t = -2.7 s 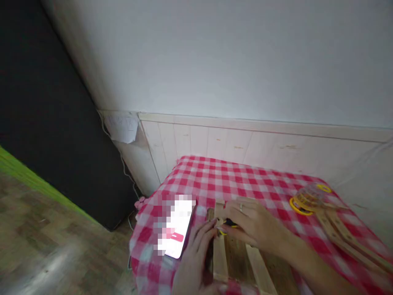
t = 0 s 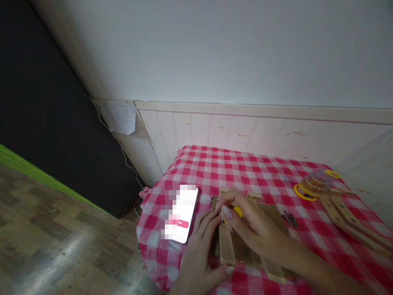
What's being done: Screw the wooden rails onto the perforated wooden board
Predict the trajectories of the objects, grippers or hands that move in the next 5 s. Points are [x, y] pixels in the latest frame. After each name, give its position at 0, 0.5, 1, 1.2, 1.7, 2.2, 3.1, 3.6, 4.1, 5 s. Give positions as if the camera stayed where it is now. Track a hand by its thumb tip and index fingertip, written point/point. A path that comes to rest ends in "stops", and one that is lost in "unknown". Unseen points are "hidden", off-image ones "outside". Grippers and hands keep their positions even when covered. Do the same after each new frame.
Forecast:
yellow and black screwdriver: [233, 214] [234, 207] [228, 208] [229, 210] [226, 210] [227, 210] [228, 207] [230, 210] stops
right hand: [223, 206]/[218, 210] [229, 193]/[233, 202] [225, 206]/[216, 208] [218, 209]/[217, 212] [233, 206]/[211, 207] [230, 205]/[212, 200] [226, 203]/[220, 203] [224, 197]/[217, 200] [227, 205]/[218, 202] [229, 199]/[221, 205]

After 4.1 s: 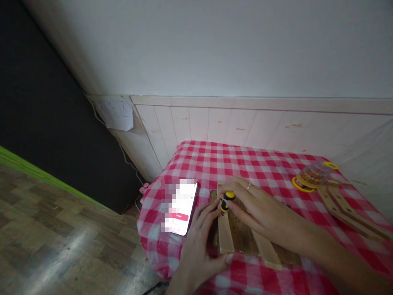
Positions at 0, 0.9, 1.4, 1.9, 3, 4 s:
right hand: [225, 198]/[217, 195] [227, 191]/[220, 198] [216, 203]/[219, 207] [226, 191]/[212, 181] [223, 197]/[213, 188] [229, 196]/[214, 194]

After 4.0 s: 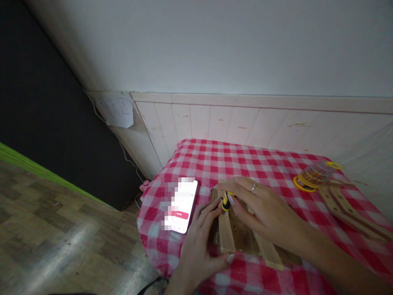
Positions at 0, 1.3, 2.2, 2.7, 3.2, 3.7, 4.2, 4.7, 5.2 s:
right hand: [231, 195]/[215, 193] [224, 198]/[220, 195] [228, 193]/[214, 187] [232, 194]/[215, 187] [230, 193]/[217, 189] [220, 201]/[212, 196] [230, 199]/[213, 191] [227, 190]/[214, 184] [228, 195]/[212, 182]

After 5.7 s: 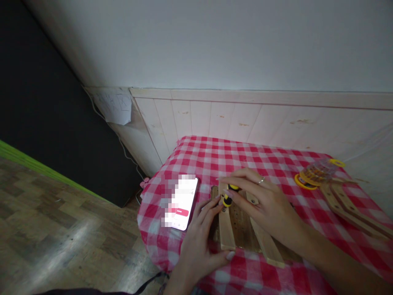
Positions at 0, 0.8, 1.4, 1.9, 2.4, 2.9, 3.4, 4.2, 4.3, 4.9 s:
right hand: [230, 187]/[219, 185] [232, 191]/[213, 183] [224, 192]/[219, 192] [236, 192]/[217, 187] [230, 188]/[218, 187] [225, 193]/[217, 192] [231, 195]/[212, 187] [234, 190]/[218, 183] stops

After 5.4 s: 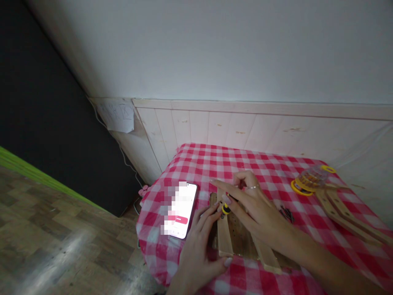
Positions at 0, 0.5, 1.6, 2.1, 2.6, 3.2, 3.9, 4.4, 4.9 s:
right hand: [226, 195]/[210, 182] [230, 198]/[210, 186] [228, 200]/[211, 190] [231, 196]/[214, 191] [223, 202]/[215, 202] [225, 202]/[214, 195] [230, 193]/[225, 193] [236, 198]/[229, 189] [231, 194]/[228, 192]

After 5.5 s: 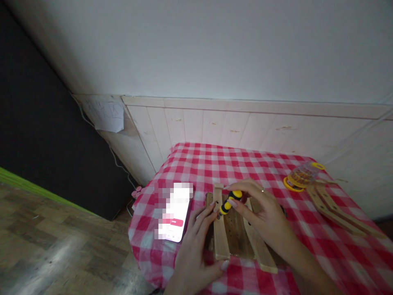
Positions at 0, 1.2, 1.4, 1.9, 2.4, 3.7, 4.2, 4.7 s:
right hand: [231, 197]/[227, 192] [236, 198]/[219, 191] [233, 200]/[216, 192] [220, 195]/[216, 186] [226, 196]/[212, 190] [224, 196]/[211, 186] [229, 199]/[212, 192] [219, 197]/[210, 192]

